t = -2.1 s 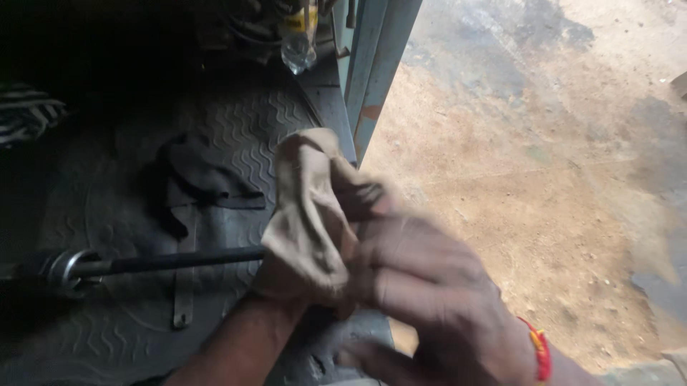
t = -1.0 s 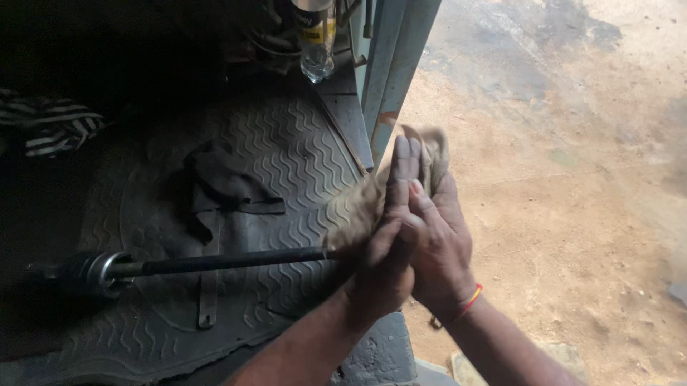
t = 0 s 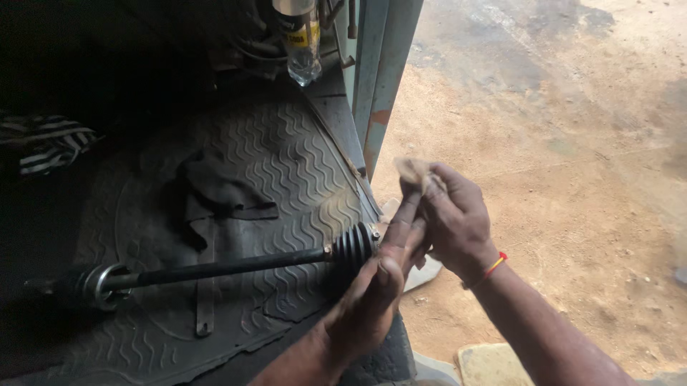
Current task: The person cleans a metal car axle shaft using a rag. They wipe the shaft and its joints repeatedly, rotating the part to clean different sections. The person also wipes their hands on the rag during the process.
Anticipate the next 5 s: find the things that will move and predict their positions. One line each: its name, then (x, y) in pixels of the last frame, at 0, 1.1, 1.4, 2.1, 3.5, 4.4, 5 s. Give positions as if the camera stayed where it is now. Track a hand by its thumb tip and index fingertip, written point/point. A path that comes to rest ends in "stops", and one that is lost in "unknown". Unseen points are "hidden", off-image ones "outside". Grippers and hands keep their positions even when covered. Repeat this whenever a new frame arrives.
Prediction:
beige rag: (421, 180) (424, 175) (396, 196) (421, 200) (418, 202) (371, 224) (468, 229)
left hand: (380, 251)/(414, 178) (323, 205)/(433, 195) (343, 219)/(443, 207) (487, 364)/(435, 197) (380, 280)/(401, 159) (372, 277)/(375, 219) (382, 275)/(366, 212)
right hand: (427, 177)/(406, 172) (431, 215)/(422, 192) (414, 197)/(403, 200) (432, 198)/(422, 203) (434, 189)/(411, 181) (361, 263)/(372, 214) (477, 228)/(463, 205)

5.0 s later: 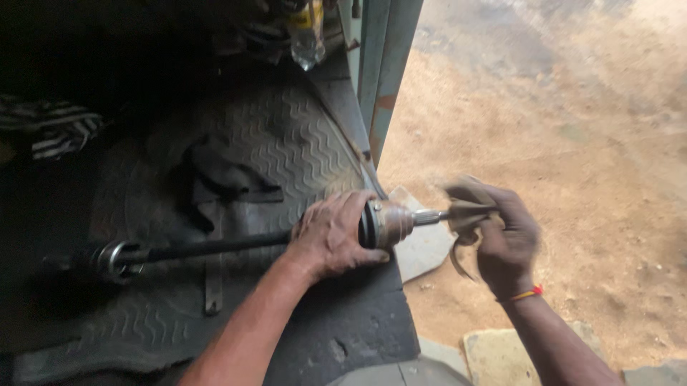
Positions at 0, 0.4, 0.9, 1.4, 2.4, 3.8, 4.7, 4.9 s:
beige rag: (469, 212) (393, 225) (416, 216) (461, 203) (418, 234) (412, 193) (376, 198) (394, 190)
metal car axle shaft: (245, 242) (241, 242) (238, 248) (237, 247) (240, 251) (241, 241) (234, 244) (231, 245)
left hand: (383, 257)/(368, 196) (389, 256)/(375, 200) (383, 258)/(373, 202) (385, 257)/(378, 198) (382, 261)/(376, 205) (380, 233)/(362, 169) (383, 214)/(362, 170) (382, 227)/(361, 173)
right hand: (478, 211)/(464, 188) (398, 224)/(395, 194) (423, 201)/(422, 214) (467, 208)/(450, 200) (411, 255)/(408, 243) (407, 208)/(408, 199) (382, 195)/(362, 160) (402, 186)/(388, 165)

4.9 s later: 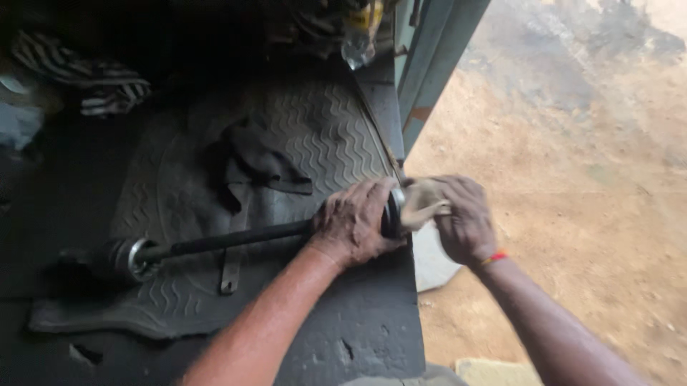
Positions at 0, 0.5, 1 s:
beige rag: (424, 204) (463, 193) (428, 164)
metal car axle shaft: (260, 234) (262, 236) (238, 212)
left hand: (406, 238)/(394, 182) (401, 240)/(389, 178) (370, 203)/(351, 139)
right hand: (433, 201)/(422, 178) (458, 185)/(444, 185) (435, 168)/(420, 163)

